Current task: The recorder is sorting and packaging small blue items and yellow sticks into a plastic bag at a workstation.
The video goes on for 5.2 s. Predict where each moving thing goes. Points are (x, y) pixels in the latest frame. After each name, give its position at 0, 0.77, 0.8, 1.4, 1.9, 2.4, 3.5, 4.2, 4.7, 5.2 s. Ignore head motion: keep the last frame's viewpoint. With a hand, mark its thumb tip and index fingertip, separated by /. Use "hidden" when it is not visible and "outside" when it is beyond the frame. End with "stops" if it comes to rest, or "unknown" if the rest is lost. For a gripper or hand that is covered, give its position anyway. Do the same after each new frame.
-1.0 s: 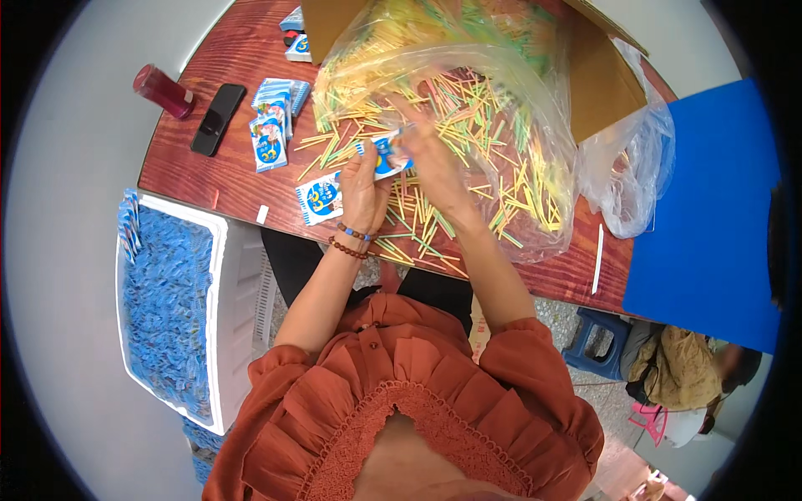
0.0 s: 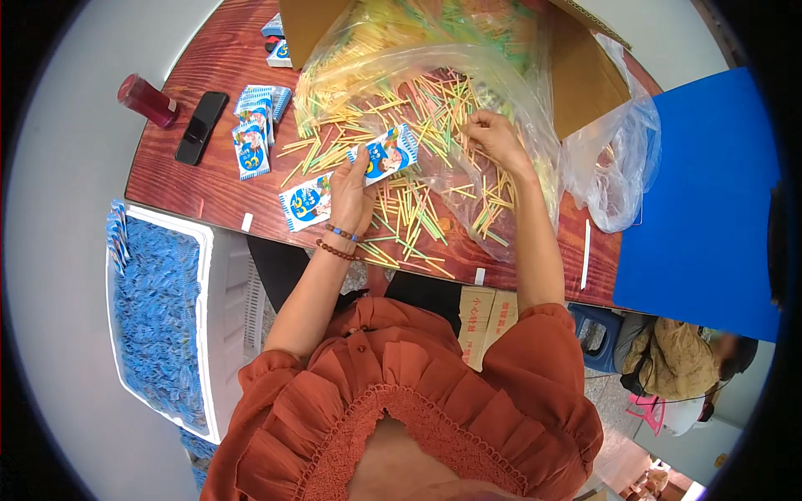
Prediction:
blue and white candy packet: (386, 154) (378, 151) (377, 151) (337, 144) (313, 139) (258, 152) (250, 152) stops
blue and white candy packet: (308, 202) (308, 202) (308, 202) (308, 202) (308, 202) (308, 202) (319, 190) (316, 171) (353, 175) (373, 174)
small bunch of candy sticks: (466, 135) (415, 111) (411, 112) hidden hidden hidden hidden hidden hidden hidden
left hand: (362, 148)/(376, 151) (349, 145)/(371, 144) (349, 146)/(371, 143) (323, 145)/(340, 129) (295, 153)/(305, 139) (240, 178)/(247, 171) (271, 170)/(240, 153) (312, 164)/(312, 160) (333, 167)/(340, 167) (343, 165)/(358, 172)
right hand: (465, 129)/(466, 136) (415, 116)/(414, 115) (410, 119)/(409, 118) (357, 131)/(354, 126) (341, 131)/(341, 130) (279, 134)/(282, 134) (339, 176)/(346, 172) (341, 159)/(338, 160) (371, 174)/(365, 173) (389, 198)/(385, 175)

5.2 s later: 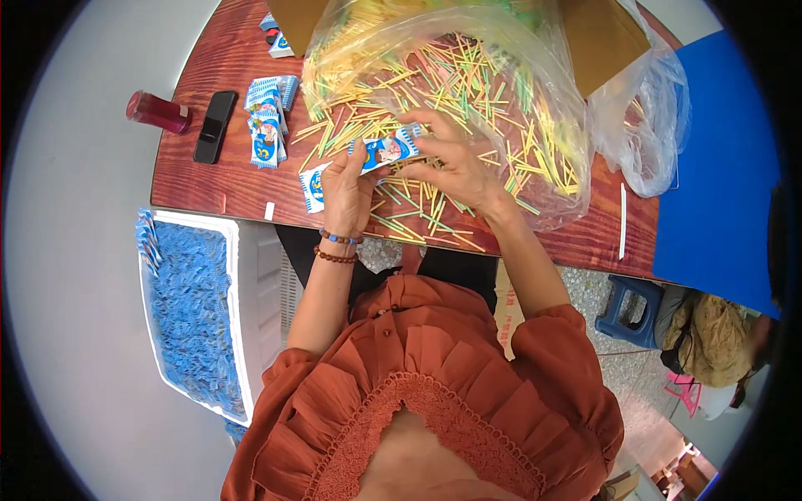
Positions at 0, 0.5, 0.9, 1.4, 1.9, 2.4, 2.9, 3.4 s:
blue and white candy packet: (386, 149) (385, 145) (365, 149) (360, 149) (369, 148) (398, 121) (403, 121) (400, 111)
small bunch of candy sticks: hidden hidden hidden hidden (468, 80) (478, 75) (449, 88) (433, 91)
left hand: (357, 143)/(373, 148) (349, 146)/(364, 152) (337, 152)/(354, 161) (339, 150)/(357, 156) (346, 151)/(361, 155) (369, 128)/(386, 133) (375, 124)/(394, 130) (379, 114)/(399, 114)
right hand: (406, 171)/(399, 149) (449, 95)/(442, 94) (455, 72)/(474, 76) (444, 86)/(461, 74) (467, 78)/(462, 74) (488, 57)/(478, 48) (454, 77)/(436, 78) (443, 93)/(423, 74)

